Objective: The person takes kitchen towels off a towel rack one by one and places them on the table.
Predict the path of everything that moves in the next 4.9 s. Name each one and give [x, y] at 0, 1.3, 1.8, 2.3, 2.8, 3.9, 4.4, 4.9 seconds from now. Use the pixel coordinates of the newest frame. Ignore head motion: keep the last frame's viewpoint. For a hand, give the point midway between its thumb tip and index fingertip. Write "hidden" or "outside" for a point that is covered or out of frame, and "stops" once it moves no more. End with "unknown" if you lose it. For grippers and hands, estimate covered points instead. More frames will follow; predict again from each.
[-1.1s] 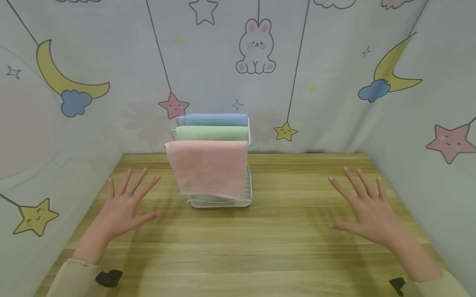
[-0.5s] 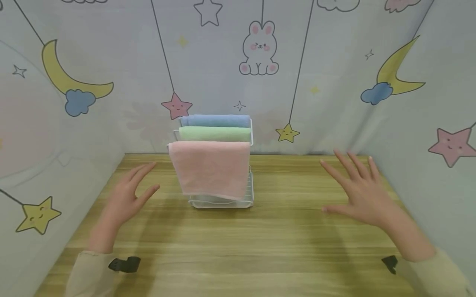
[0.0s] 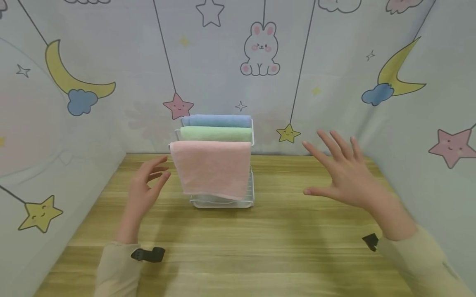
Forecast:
pink towel: [213, 169] [213, 169] [213, 169] [213, 169] [213, 171] [216, 168] [225, 162] [224, 129]
left hand: [165, 165] [177, 167] stops
right hand: [300, 169] [251, 148] [230, 146] [221, 152] [220, 152] [221, 142] [228, 133] [233, 89]

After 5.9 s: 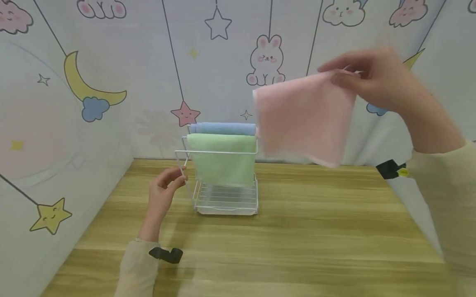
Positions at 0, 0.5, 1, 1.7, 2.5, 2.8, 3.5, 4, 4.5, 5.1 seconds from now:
pink towel: [303, 118] [303, 167] [296, 193] [290, 189] stops
right hand: [320, 77] [306, 136] [296, 162] [291, 160] [302, 170] [302, 170] [300, 169] [300, 167] [300, 162] [296, 148]

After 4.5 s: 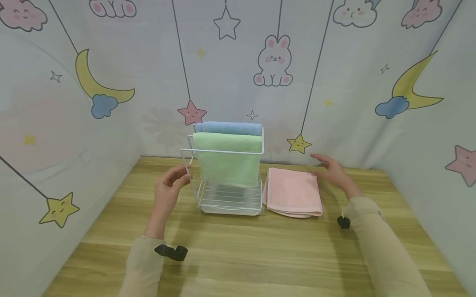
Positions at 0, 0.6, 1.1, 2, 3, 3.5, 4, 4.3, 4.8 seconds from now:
right hand: [306, 163] [302, 149] [293, 133] [256, 125] [239, 142] [237, 144] [237, 141] [237, 141] [237, 136]

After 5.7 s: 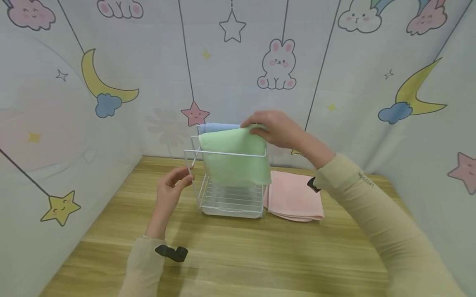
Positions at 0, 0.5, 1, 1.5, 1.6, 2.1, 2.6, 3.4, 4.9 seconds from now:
green towel: [237, 156] [242, 122] [285, 89] [336, 115] [340, 125] [351, 164] [368, 191] [357, 197] [352, 200]
right hand: [243, 131] [254, 89] [301, 44] [350, 80] [352, 92] [360, 134] [373, 159] [354, 170] [357, 179]

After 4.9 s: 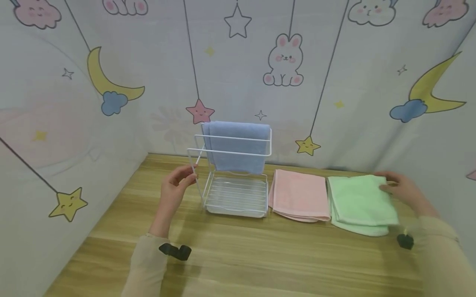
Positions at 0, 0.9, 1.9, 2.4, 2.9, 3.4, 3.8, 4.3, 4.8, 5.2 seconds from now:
green towel: [361, 204] [350, 211] stops
right hand: [367, 179] [365, 165] [320, 124] [283, 117] [258, 120] [247, 130] stops

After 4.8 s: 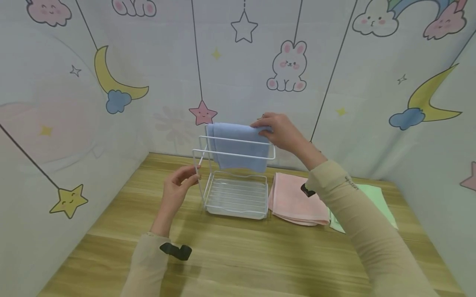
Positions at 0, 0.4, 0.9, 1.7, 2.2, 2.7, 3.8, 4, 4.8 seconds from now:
blue towel: [240, 148] [240, 147] [245, 145] [273, 98] [325, 115] [322, 183] [288, 259] [292, 263] [298, 260]
right hand: [252, 132] [252, 130] [255, 120] [292, 59] [348, 76] [333, 152] [302, 220] [303, 224] [311, 225]

